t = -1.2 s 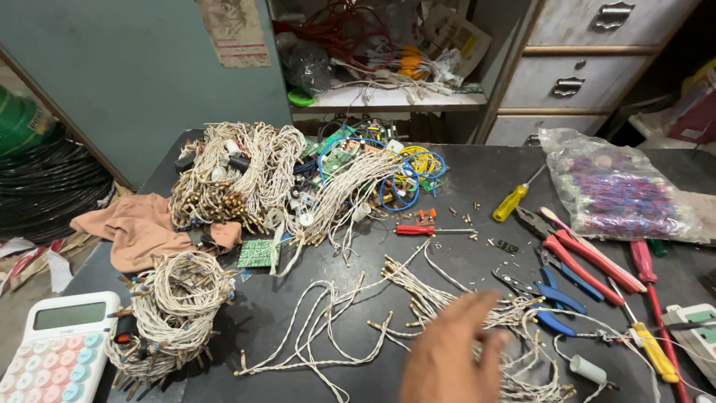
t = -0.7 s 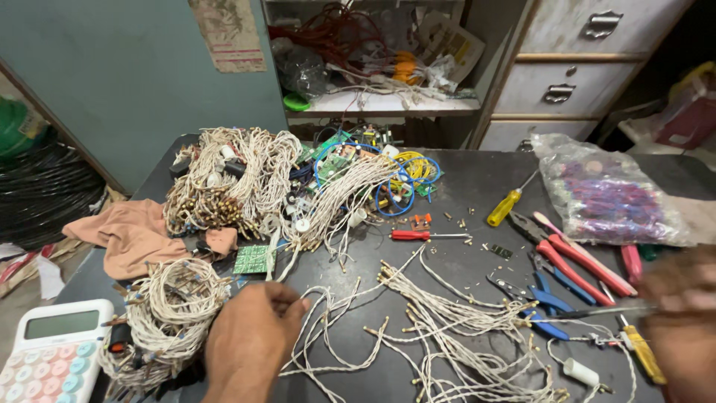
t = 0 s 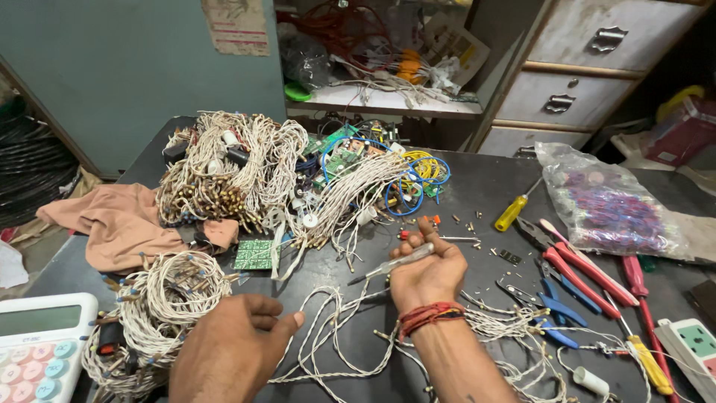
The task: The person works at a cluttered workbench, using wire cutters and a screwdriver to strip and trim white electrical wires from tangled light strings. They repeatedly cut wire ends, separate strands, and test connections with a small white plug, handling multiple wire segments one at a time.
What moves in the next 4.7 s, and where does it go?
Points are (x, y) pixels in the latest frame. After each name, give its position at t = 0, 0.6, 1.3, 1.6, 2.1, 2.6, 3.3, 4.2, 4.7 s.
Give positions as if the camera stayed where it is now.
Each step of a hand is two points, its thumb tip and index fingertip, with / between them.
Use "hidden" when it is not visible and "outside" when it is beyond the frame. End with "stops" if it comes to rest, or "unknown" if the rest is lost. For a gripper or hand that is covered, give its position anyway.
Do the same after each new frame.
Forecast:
clear tester screwdriver: (396, 263) (397, 264) hidden hidden hidden (403, 337) (501, 385) hidden hidden
loose white light string wire: (330, 336) (330, 336) (330, 336) (330, 336) (322, 340) (324, 332) (385, 339) (306, 334) (305, 339)
left hand: (298, 319)/(271, 314) (305, 321)/(273, 313) (294, 319)/(280, 319) (291, 319)/(274, 321) (294, 323)/(275, 326) (291, 322)/(274, 323) (381, 346)/(347, 328) (258, 353)/(246, 351) (252, 350)/(232, 325)
right hand: (437, 237)/(424, 224) (435, 240)/(422, 224) (376, 287)/(380, 286) (352, 337)/(361, 326) (344, 366)/(346, 357) (364, 343)/(362, 326) (439, 356)/(444, 345) (455, 334)/(455, 319) (433, 283)/(436, 279)

